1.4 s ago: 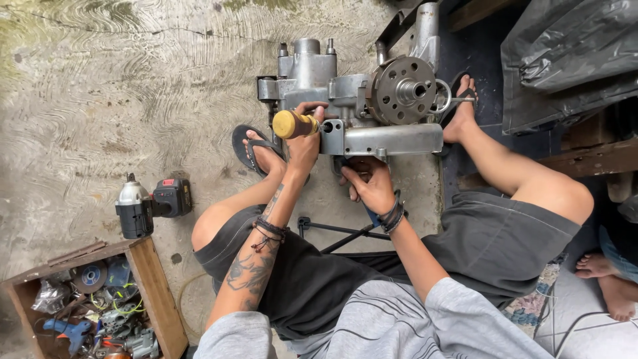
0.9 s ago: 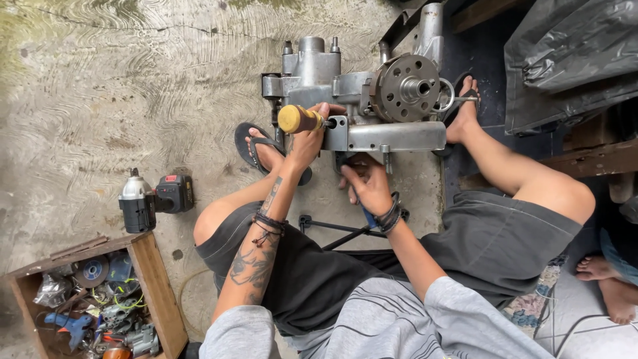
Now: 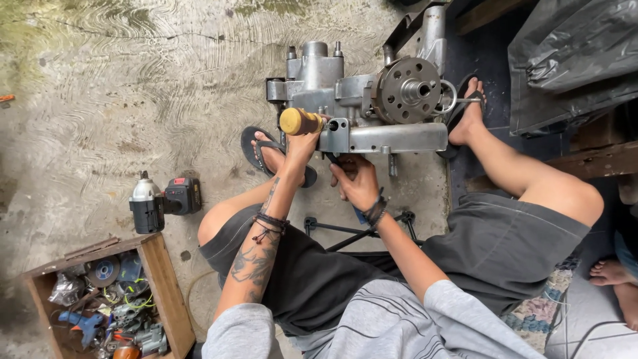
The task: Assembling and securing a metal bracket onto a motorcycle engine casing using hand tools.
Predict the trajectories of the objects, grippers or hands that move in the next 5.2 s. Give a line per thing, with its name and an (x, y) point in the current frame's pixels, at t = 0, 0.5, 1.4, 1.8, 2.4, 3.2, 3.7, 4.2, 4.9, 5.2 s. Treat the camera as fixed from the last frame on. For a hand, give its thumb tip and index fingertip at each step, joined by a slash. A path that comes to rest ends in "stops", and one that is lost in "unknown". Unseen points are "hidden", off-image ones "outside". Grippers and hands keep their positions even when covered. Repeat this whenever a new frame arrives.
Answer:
blue-handled pliers: (346, 183) (331, 180) (322, 165) (323, 165) (327, 162) (374, 165) (358, 167) (365, 166) (330, 164) (315, 164)
left hand: (334, 116)/(326, 113) (331, 118)/(321, 114) (330, 119)/(323, 114) (329, 119)/(322, 113) (325, 119)/(317, 109) (319, 119)/(314, 108) (320, 120)/(315, 107) (319, 122)/(314, 108) stops
right hand: (331, 165)/(334, 164) (328, 166)/(323, 160) (325, 165)/(317, 170) (325, 166)/(321, 175) (330, 163)/(327, 172) (376, 165)/(366, 172) (361, 166)/(354, 180) (375, 158)/(363, 172) (330, 152)/(325, 175) (317, 156)/(314, 180)

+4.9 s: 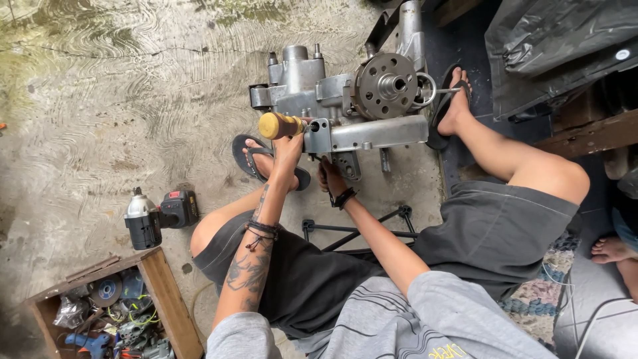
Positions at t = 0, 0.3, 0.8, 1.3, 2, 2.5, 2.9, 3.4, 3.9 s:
blue-handled pliers: (322, 167) (307, 168) (313, 164) stops
left hand: (305, 131)/(298, 111) (307, 130)/(300, 112) (307, 127)/(300, 112) (303, 128)/(299, 121) (295, 150)/(295, 134) (301, 156)/(296, 135) stops
right hand: (321, 155)/(318, 178) (307, 160)/(307, 184) (316, 156)/(309, 177) (319, 169)/(313, 181) (316, 165)/(308, 169) (314, 163)/(304, 169) (319, 160)/(309, 168) (320, 160)/(311, 166) (322, 164)/(314, 168)

